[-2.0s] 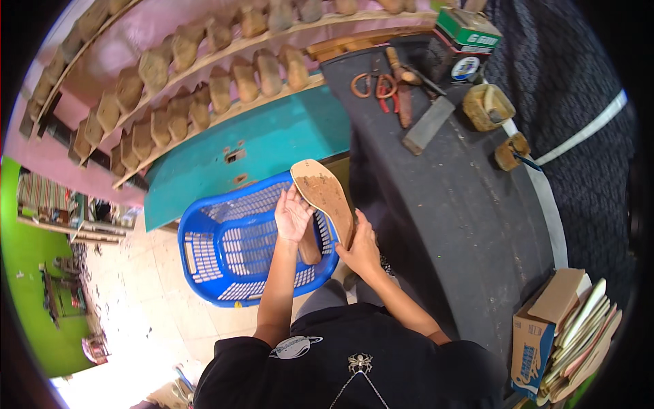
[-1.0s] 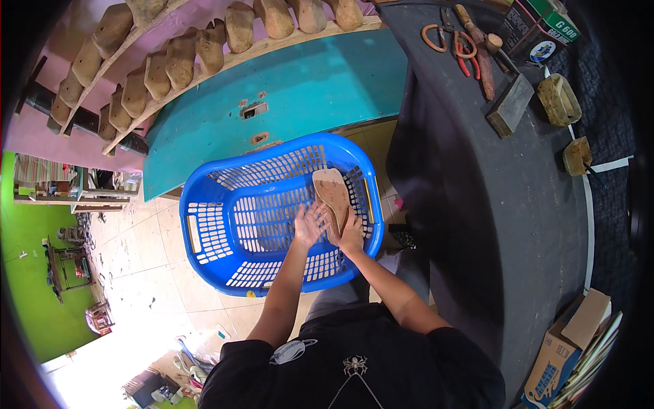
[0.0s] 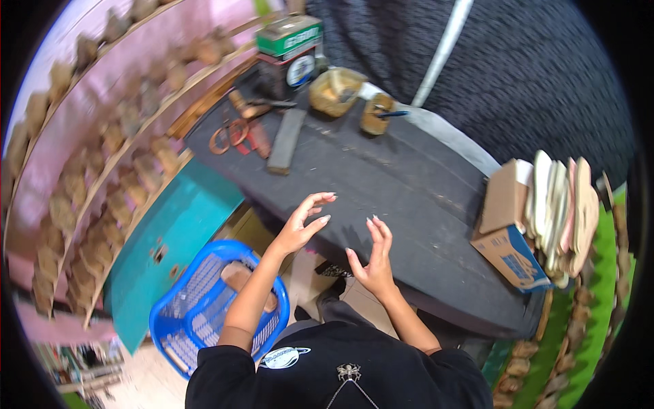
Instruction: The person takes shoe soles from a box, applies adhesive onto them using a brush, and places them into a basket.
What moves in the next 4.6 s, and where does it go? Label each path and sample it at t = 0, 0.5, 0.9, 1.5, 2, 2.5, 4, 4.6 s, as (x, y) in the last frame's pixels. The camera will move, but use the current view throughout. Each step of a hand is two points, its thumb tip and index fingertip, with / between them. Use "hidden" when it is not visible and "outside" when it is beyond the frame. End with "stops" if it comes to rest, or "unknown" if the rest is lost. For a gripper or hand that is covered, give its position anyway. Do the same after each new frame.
tan shoe sole: (582, 210) (582, 210) (582, 210) (581, 202) (581, 201) (565, 167) (366, 180) (365, 180)
left hand: (327, 220)/(331, 196) (486, 217)/(500, 203) (544, 225)/(556, 214) (576, 162)/(573, 142) (583, 160)/(579, 143) (558, 132)/(556, 108) (335, 149)/(337, 145) (337, 149)/(338, 150)
right hand: (352, 251)/(371, 221) (511, 246)/(534, 239) (566, 257)/(581, 256) (570, 256)/(578, 248) (569, 254)/(576, 246) (555, 236)/(562, 226) (391, 120)/(403, 108) (396, 115)/(400, 112)

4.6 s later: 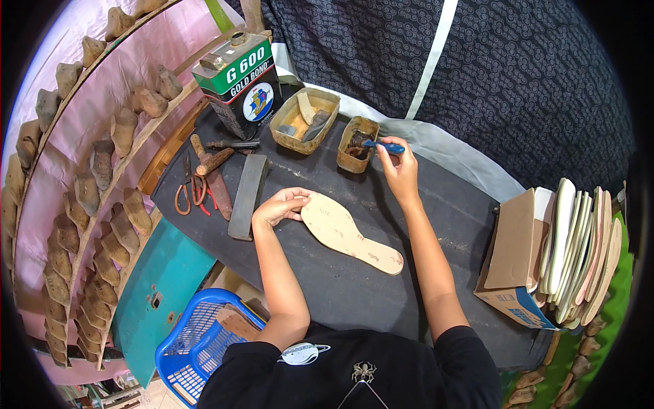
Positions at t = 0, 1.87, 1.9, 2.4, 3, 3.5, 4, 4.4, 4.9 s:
blue-handled glue brush: (378, 146) (341, 246) (341, 247) (344, 245) (350, 252) (356, 252) (352, 242) (384, 255) (383, 254)
left hand: (310, 199)/(314, 196) (318, 206)/(322, 206) stops
right hand: (381, 149)/(386, 143) (350, 262)/(357, 248) (347, 262)/(354, 248) (349, 262)/(356, 248) (355, 265)/(360, 256) (362, 262)/(367, 254) (358, 253)/(360, 241) (384, 250)/(389, 251) (381, 249)/(387, 248)

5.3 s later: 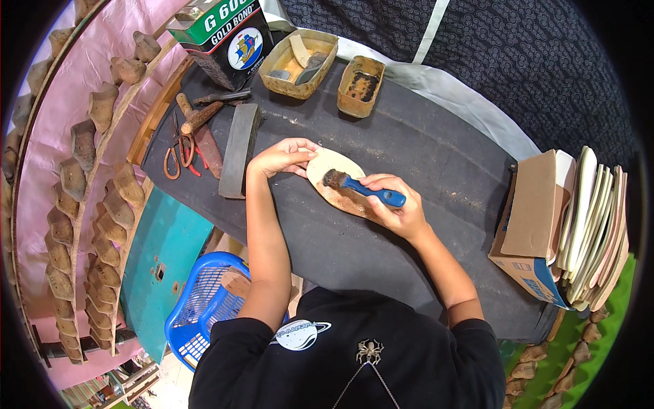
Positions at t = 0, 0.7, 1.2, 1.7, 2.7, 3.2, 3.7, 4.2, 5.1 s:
blue-handled glue brush: (363, 189) (380, 196) (407, 105) (377, 87) (374, 175) (381, 176) (407, 190) (409, 188) (401, 180)
right hand: (369, 196)/(374, 189) (382, 198)/(389, 194) (415, 113)/(420, 104) (374, 84)/(381, 81) (383, 178)/(386, 170) (383, 175)/(388, 169) (405, 177)/(409, 179) (415, 175)/(417, 179) (402, 170)/(405, 169)

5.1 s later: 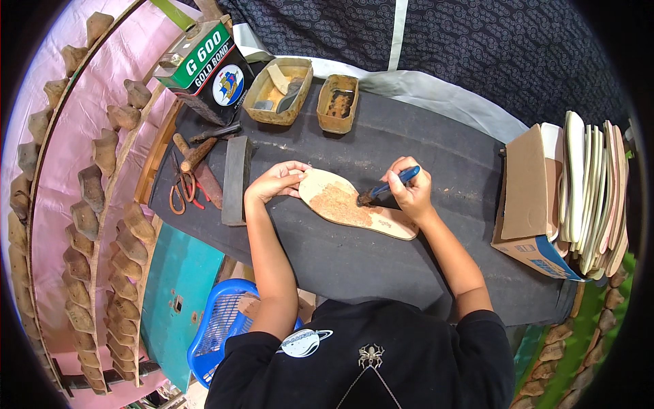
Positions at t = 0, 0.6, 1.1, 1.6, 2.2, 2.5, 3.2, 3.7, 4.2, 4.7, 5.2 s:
tan shoe sole: (349, 207) (349, 205) (349, 205) (349, 206) (344, 204) (346, 204) (349, 206) (351, 207) (347, 194) (350, 188) (351, 189)
blue-handled glue brush: (387, 186) (378, 180) (387, 180) (390, 197) (377, 212) (389, 219) (388, 182) (390, 181) (379, 102) (352, 98) (372, 97)
right hand: (386, 176)/(389, 175) (383, 175)/(386, 174) (388, 167)/(393, 169) (388, 185)/(396, 189) (373, 207)/(382, 206) (380, 220)/(388, 218) (384, 160)/(392, 165) (390, 157)/(395, 166) (393, 98)/(395, 98) (347, 92)/(355, 91) (378, 91)/(381, 89)

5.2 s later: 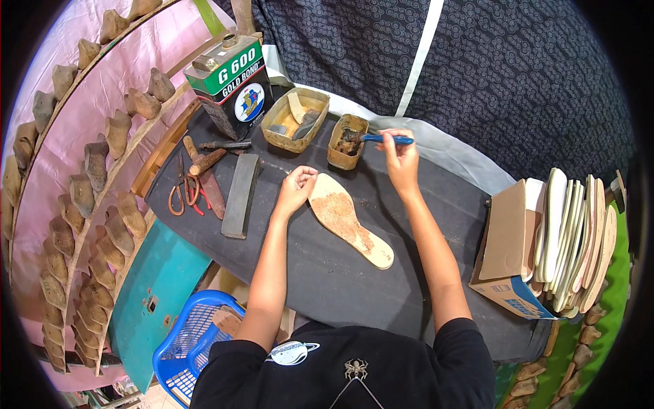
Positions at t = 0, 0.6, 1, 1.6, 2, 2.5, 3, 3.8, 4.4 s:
blue-handled glue brush: (380, 139) (389, 241) (397, 255) (383, 250) (385, 251) (396, 260) (403, 253) (413, 254) (405, 251)
right hand: (386, 135)/(389, 133) (391, 248)/(404, 239) (394, 259)/(409, 250) (385, 259)/(395, 248) (385, 260)/(396, 250) (397, 267)/(407, 260) (406, 259)/(418, 252) (415, 254)/(424, 250) (404, 249)/(414, 245)

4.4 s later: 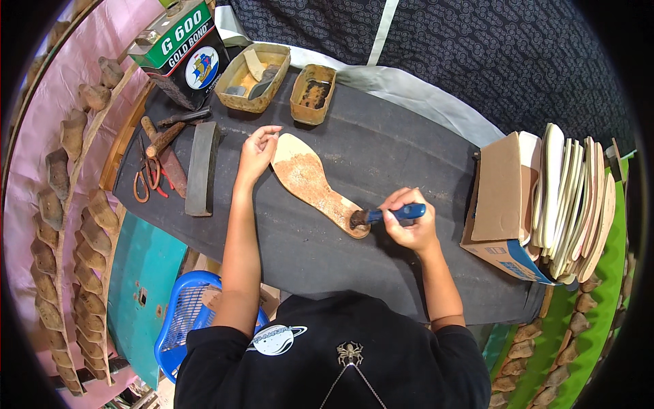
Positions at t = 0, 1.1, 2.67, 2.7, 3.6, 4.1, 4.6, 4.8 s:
tan shoe sole: (313, 185) (311, 186) (313, 189) (313, 185) (312, 186) (247, 250) (209, 313) (218, 319)
blue-handled glue brush: (386, 215) (389, 207) (346, 99) (341, 91) (320, 99) stops
left hand: (276, 136)/(279, 130) (277, 137)/(279, 130) (278, 138)/(280, 133) (278, 137)/(280, 131) (268, 145)/(267, 140) (191, 211)/(188, 202) (167, 304)/(173, 295) (187, 317)/(195, 311)
right hand: (386, 213)/(397, 208) (386, 203)/(397, 198) (346, 103)/(356, 94) (338, 95)/(347, 86) (358, 126)/(382, 99) (229, 193)/(224, 199) (183, 286)/(185, 286) (193, 294)/(194, 295)

